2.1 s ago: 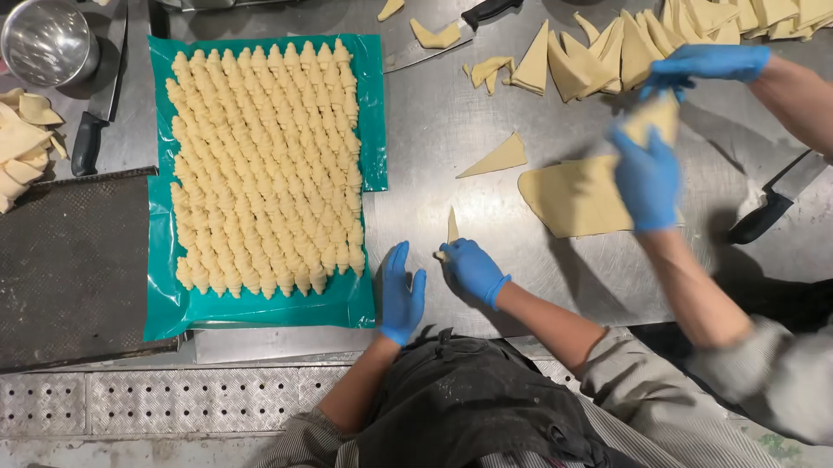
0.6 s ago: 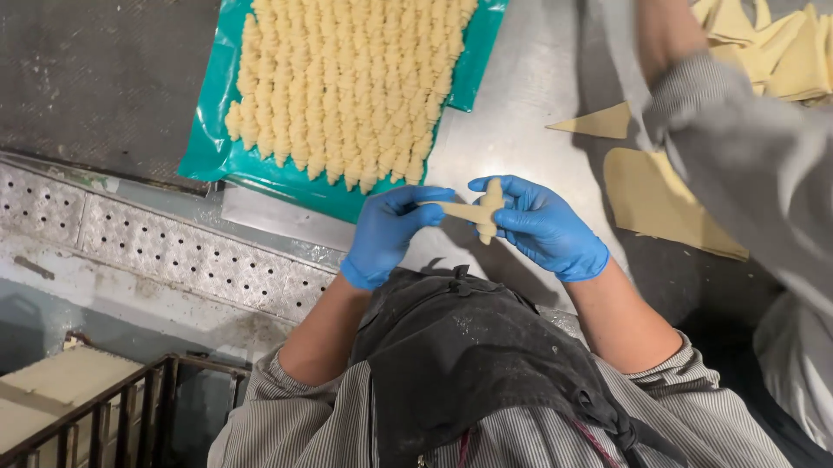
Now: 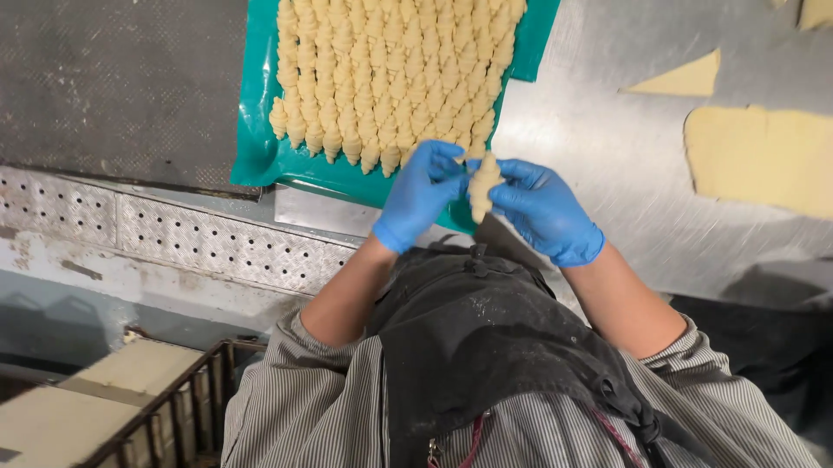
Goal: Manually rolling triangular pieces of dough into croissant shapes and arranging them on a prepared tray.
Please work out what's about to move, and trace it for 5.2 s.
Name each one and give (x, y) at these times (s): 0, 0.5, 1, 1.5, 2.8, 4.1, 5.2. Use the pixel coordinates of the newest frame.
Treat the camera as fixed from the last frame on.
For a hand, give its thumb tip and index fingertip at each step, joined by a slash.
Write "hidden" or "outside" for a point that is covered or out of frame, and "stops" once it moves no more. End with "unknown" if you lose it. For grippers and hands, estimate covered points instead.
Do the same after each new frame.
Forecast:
dough triangle for a croissant: (484, 186) (455, 172) hidden hidden hidden hidden hidden
dough triangle for a croissant: (685, 79) (685, 79) (685, 79) (657, 89) (588, 172) (571, 164) (586, 159)
left hand: (462, 178)/(462, 156) (441, 174)/(453, 135) (448, 193)/(461, 153) (512, 188)/(497, 149) (537, 263)/(560, 216) (520, 242)/(534, 203) (528, 183)/(519, 149)
right hand: (494, 196)/(478, 171) (449, 181)/(466, 166) (595, 113)/(613, 97) (663, 88)/(686, 88) (550, 161)/(544, 162) (527, 245)/(539, 209) (553, 181)/(543, 161)

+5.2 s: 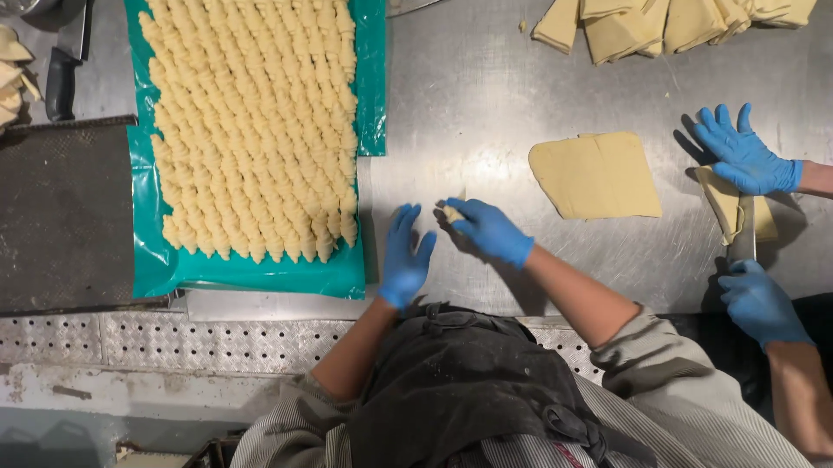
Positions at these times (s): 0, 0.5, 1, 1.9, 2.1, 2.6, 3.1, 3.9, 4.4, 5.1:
dough triangle for a croissant: (453, 212) (458, 222) (466, 224) (441, 220) (429, 221) (400, 218) (398, 207) hidden hidden hidden
dough triangle for a croissant: hidden hidden hidden hidden hidden hidden hidden hidden (608, 27) (578, 134)
left hand: (432, 233)/(417, 205) (429, 229)/(437, 214) (421, 231)/(427, 215) (414, 224)/(421, 212) (408, 221)/(416, 207) (378, 221)/(376, 186) (391, 239)/(396, 208) (435, 208)/(423, 182) (526, 134)/(538, 103) (573, 144)/(573, 120)
right hand: (455, 225)/(445, 208) (468, 221)/(449, 200) (473, 227)/(455, 202) (447, 225)/(434, 206) (435, 225)/(424, 203) (403, 223)/(407, 206) (391, 237)/(392, 224) (641, 14)/outside (635, 24)/(623, 21) (590, 152)/(586, 130)

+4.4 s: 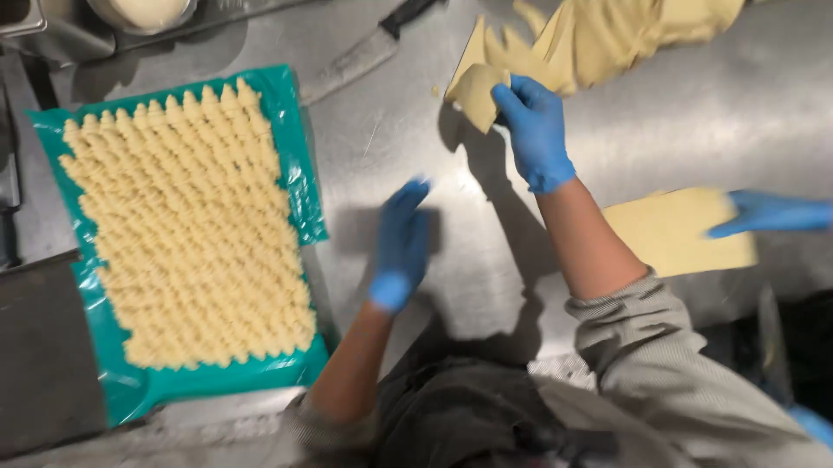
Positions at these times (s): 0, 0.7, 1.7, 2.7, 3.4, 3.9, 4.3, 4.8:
dough triangle for a croissant: (478, 94) (457, 214) (432, 274) (434, 255) (437, 259) (440, 262) (441, 259) (442, 249)
left hand: (419, 212)/(421, 183) (449, 228)/(448, 202) (427, 272)/(432, 258) (446, 335)/(451, 294) (435, 314)/(436, 293) (436, 334)/(441, 298) (432, 321)/(439, 293) (414, 315)/(403, 280)
right hand: (499, 89)/(491, 85) (476, 225)/(465, 207) (455, 264)/(451, 258) (424, 218)/(425, 219) (435, 289)/(434, 270) (443, 335)/(445, 299) (442, 326)/(446, 292) (437, 308)/(430, 280)

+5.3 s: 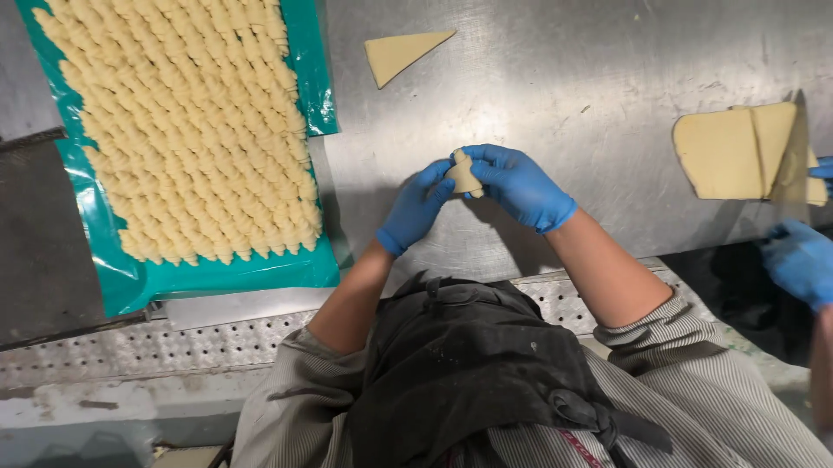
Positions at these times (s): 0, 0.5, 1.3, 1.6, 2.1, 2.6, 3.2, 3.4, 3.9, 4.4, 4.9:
dough triangle for a croissant: (465, 174) (459, 223) (409, 273) (362, 279) (228, 294) (135, 307) (103, 276) (95, 279) (86, 262) stops
dough triangle for a croissant: (401, 55) (401, 55) (401, 55) (401, 55) (401, 55) (401, 55) (401, 55) (401, 55) (401, 55) (397, 73) (386, 153)
left hand: (452, 183)/(447, 157) (438, 210)/(441, 192) (385, 228)/(396, 205) (366, 238)/(371, 215) (318, 249)/(325, 232) (267, 271)/(259, 240) (206, 245)/(178, 233) (207, 241)/(152, 221) (359, 158)/(346, 114) (387, 95)/(375, 82) (405, 174)/(404, 152)
right hand: (472, 171)/(459, 156) (479, 211)/(464, 179) (460, 219)/(435, 186) (426, 229)/(405, 197) (351, 247)/(340, 217) (273, 265)/(267, 236) (285, 268)/(285, 248) (329, 263)/(331, 243) (408, 263)/(408, 247) (467, 239)/(466, 227) (414, 188)/(413, 153)

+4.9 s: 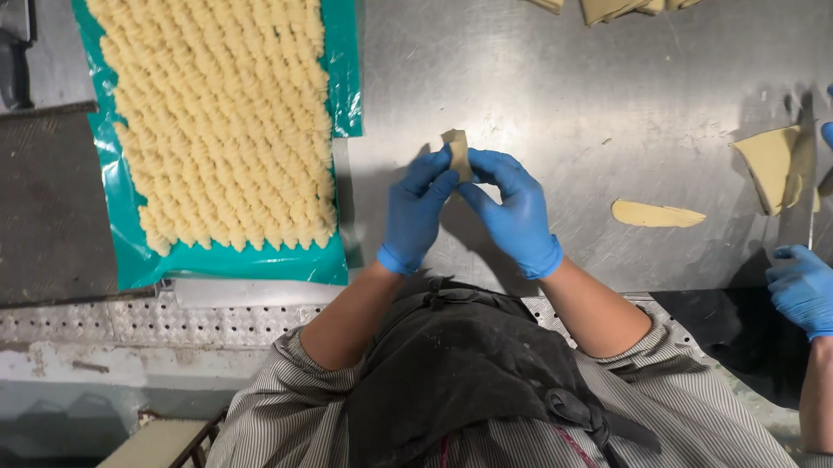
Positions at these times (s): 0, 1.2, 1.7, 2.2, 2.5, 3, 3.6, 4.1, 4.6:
dough triangle for a croissant: (457, 153) (447, 192) (442, 194) (448, 192) (453, 182) (461, 196) (512, 184) (477, 213) (461, 196)
left hand: (452, 177)/(452, 155) (452, 209)/(456, 185) (447, 200)/(450, 175) (442, 189)/(449, 170) (456, 192)/(457, 174) (446, 185)/(456, 174) (475, 173)/(488, 209) (492, 217)/(497, 211) (479, 258)/(483, 216)
right hand: (462, 190)/(465, 157) (460, 207)/(456, 187) (461, 204)/(459, 193) (472, 188)/(466, 186) (466, 195)/(464, 190) (479, 191)/(474, 183) (526, 191)/(522, 178) (488, 171)/(466, 179) (461, 183)/(458, 189)

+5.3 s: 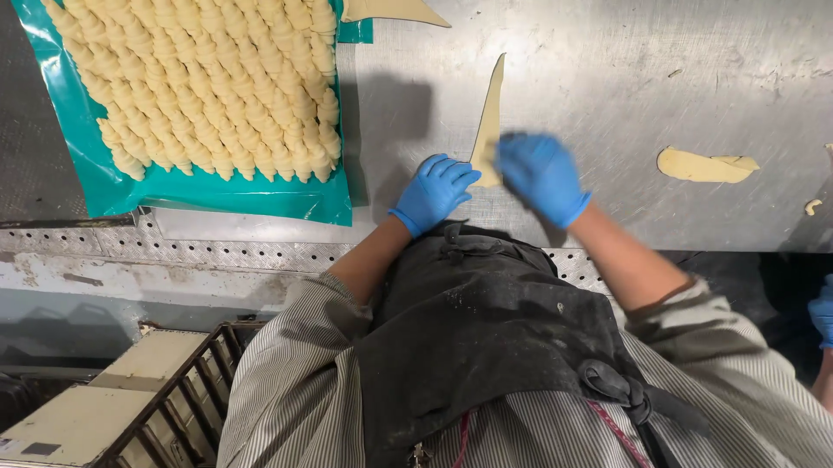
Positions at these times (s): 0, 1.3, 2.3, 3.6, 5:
dough triangle for a croissant: (488, 137) (494, 122) (438, 165) (343, 203) (236, 166)
left hand: (471, 199)/(480, 174) (471, 193)/(483, 159) (420, 180)/(424, 160) (305, 209)/(313, 192) (235, 151)/(184, 129)
right hand: (491, 165)/(488, 150) (480, 202)/(491, 161) (451, 158)/(429, 140) (352, 205)/(335, 173) (253, 166)/(241, 154)

